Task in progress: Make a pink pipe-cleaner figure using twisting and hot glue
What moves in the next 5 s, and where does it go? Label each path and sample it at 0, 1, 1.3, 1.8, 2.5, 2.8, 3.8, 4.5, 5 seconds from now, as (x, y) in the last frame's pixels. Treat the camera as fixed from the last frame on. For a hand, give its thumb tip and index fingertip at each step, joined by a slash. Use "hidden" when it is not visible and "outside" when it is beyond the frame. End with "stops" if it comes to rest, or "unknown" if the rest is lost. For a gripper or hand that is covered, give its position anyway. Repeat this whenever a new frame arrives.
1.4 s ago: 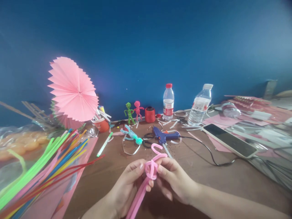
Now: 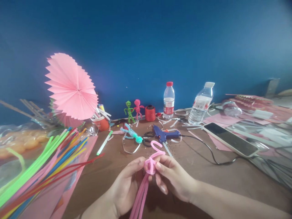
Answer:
pink pipe-cleaner figure with looped head and long strands: (149, 169) (149, 169) (150, 169) (151, 164) (153, 167) (153, 167) (153, 164) (153, 166) (153, 168)
left hand: (145, 162)/(145, 171) (146, 160)/(151, 172) (147, 161)/(148, 169) (151, 165)/(148, 164) (152, 164)/(153, 170) (157, 174)/(156, 169) (156, 170)/(155, 161) (159, 175)/(155, 168) (160, 178)/(156, 172)
right hand: (155, 162)/(155, 171) (155, 162)/(155, 171) (154, 161)/(155, 170) (157, 161)/(155, 166) (158, 160)/(159, 170) (158, 159)/(159, 168) (154, 164)/(154, 166) (154, 172)/(156, 166) (156, 172)/(157, 170)

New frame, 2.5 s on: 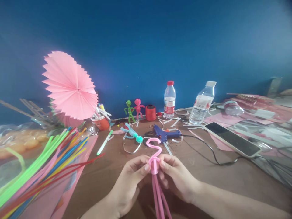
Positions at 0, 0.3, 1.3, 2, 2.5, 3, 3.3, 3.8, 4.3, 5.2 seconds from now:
left hand: (153, 165)/(154, 171) (158, 174)/(157, 169) (157, 171)/(156, 162) (160, 176)/(156, 169) (161, 178)/(157, 172) (161, 178)/(158, 170) (157, 177)/(158, 167) (157, 173)/(155, 169) (162, 176)/(155, 174) (163, 177)/(157, 171)
right hand: (159, 161)/(160, 171) (159, 159)/(160, 168) (155, 164)/(155, 167) (155, 172)/(156, 167) (157, 173)/(158, 171) (158, 172)/(158, 172) (158, 172)/(159, 172) (158, 171)/(158, 172) (157, 174)/(159, 171) (154, 171)/(157, 173)

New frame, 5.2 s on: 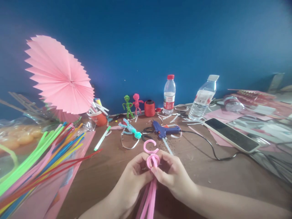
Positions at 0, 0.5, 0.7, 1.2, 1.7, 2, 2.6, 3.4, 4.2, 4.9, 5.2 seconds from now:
pink pipe-cleaner figure with looped head and long strands: (153, 165) (153, 166) (152, 166) (152, 161) (148, 158) (148, 156) (144, 157) (144, 156) (145, 161) (157, 168) (149, 158)
left hand: (162, 173)/(155, 167) (162, 174)/(154, 167) (162, 174)/(154, 168) (156, 167)/(153, 162) (154, 163)/(151, 158) (154, 160)/(150, 157) (147, 160)/(148, 158) (144, 155)/(144, 157) (142, 149)/(144, 161) (152, 170)/(151, 171) (142, 162)/(146, 160)
right hand: (152, 167)/(155, 169) (150, 166)/(156, 170) (151, 166)/(157, 170) (157, 158)/(154, 163) (152, 162)/(151, 161) (155, 162)/(152, 164) (158, 165)/(149, 164) (153, 166)/(149, 165) (150, 166)/(151, 168) (160, 155)/(155, 157) (158, 160)/(153, 164)

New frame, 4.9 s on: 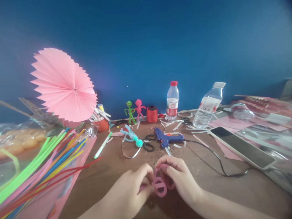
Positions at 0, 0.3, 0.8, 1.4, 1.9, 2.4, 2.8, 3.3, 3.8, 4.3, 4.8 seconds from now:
pink pipe-cleaner figure with looped head and long strands: (159, 184) (151, 171) (152, 173) (152, 172) (152, 171) (152, 171) (153, 171) (152, 170) (152, 166) (149, 167) (150, 168)
left hand: (154, 186)/(152, 188) (143, 175)/(147, 173) (141, 175)/(147, 168) (144, 176)/(146, 181) (144, 173)/(148, 174) (146, 175)/(150, 173) (145, 176)/(149, 175) (146, 176)/(145, 177) (147, 167)/(145, 172) (147, 165)/(148, 170) (148, 168)/(146, 176)
right hand: (162, 168)/(157, 170) (160, 175)/(154, 179) (162, 187)/(158, 191) (153, 167)/(156, 174) (153, 168)/(156, 174) (152, 168)/(158, 181) (154, 177)/(155, 185) (155, 185)/(151, 186) (153, 173)/(152, 182) (154, 172)/(152, 174) (155, 170)/(161, 171)

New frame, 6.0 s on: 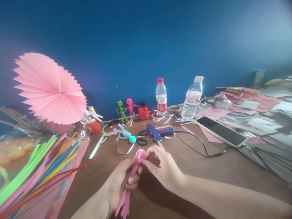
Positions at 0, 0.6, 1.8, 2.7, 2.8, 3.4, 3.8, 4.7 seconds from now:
pink pipe-cleaner figure with looped head and long strands: (139, 160) (139, 160) (150, 172) (139, 156) (139, 157) (137, 156) (136, 156) (138, 158)
left hand: (138, 157)/(140, 166) (138, 155)/(141, 168) (146, 176)/(149, 178) (139, 157)/(139, 151) (140, 156)/(140, 154) (137, 153)/(135, 154) (132, 151)/(134, 156) (135, 153)/(138, 157)
right hand: (147, 160)/(146, 161) (144, 160)/(146, 160) (148, 155)/(146, 157) (150, 178)/(144, 180) (150, 177)/(144, 180) (150, 168)/(143, 166) (151, 164)/(140, 162) (153, 160)/(140, 166)

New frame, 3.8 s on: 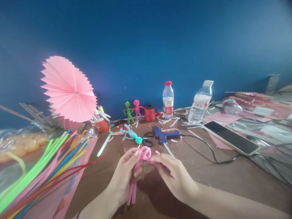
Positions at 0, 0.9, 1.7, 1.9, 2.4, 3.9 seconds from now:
pink pipe-cleaner figure with looped head and long strands: (144, 156) (146, 159) (156, 169) (154, 166) (152, 162) (154, 167)
left hand: (141, 151)/(142, 157) (143, 153)/(145, 157) (156, 174)/(156, 169) (145, 173)/(153, 169) (149, 170)/(152, 164) (150, 173)/(152, 167)
right hand: (159, 165)/(148, 163) (160, 162)/(148, 167) (162, 157)/(154, 151) (162, 170)/(151, 165) (166, 153)/(164, 154) (162, 169)/(156, 162)

